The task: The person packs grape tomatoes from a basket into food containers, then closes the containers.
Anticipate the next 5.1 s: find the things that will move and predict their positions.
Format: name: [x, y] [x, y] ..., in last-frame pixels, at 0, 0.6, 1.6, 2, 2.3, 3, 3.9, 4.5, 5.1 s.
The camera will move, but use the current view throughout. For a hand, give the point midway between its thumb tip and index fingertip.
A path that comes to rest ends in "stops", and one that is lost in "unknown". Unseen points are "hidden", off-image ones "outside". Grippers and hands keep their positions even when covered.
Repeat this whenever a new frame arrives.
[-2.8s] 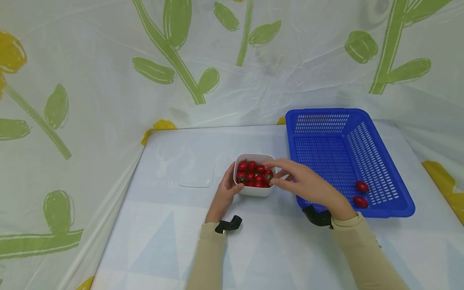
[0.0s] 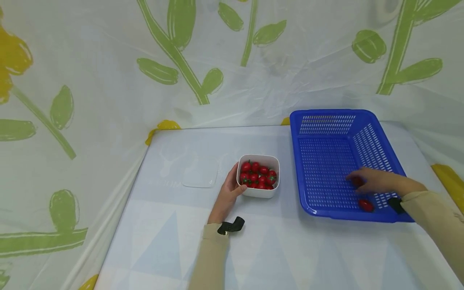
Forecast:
red grape tomato: [357, 181] [348, 173] [330, 164] [319, 165] [314, 165] [282, 162] [263, 170] [256, 177] [253, 181]
right hand: [351, 188] [344, 177] [326, 165] [316, 166] [311, 165] [280, 162] [260, 171] [255, 178] [254, 180]

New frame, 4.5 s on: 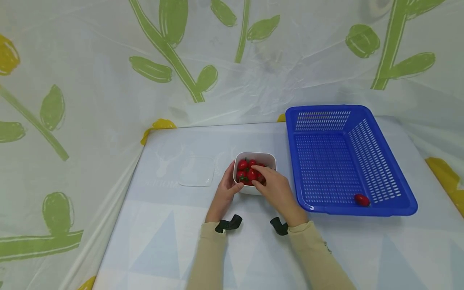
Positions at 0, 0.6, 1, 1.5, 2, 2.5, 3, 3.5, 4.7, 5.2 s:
red grape tomato: [362, 200] [362, 200] [362, 200] [362, 200] [362, 200] [362, 200] [362, 200] [362, 200] [356, 184] [344, 184]
right hand: [251, 176] [250, 177] [253, 174] [264, 176] [298, 178] [331, 185] [350, 193] [354, 194] [352, 186] [339, 186]

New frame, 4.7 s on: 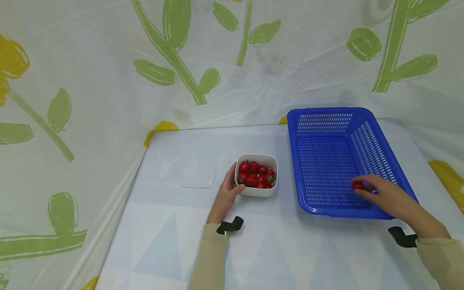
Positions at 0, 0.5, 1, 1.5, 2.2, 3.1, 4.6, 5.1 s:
red grape tomato: [358, 186] [346, 186] [297, 181] [265, 178] [260, 174] stops
left hand: [240, 175] [239, 174] [239, 175] [239, 174] [239, 174] [204, 167] [176, 168] [186, 158]
right hand: [354, 188] [341, 189] [293, 183] [260, 178] [258, 173] [228, 188] [209, 183] [221, 178]

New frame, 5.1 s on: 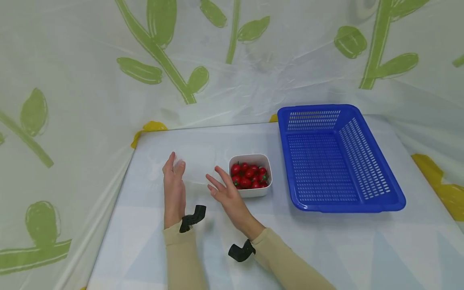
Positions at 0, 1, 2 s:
translucent square plastic lid: [197, 174] [238, 170] [248, 171]
left hand: [175, 159] [218, 156] [232, 165]
right hand: [212, 178] [251, 167] [263, 162]

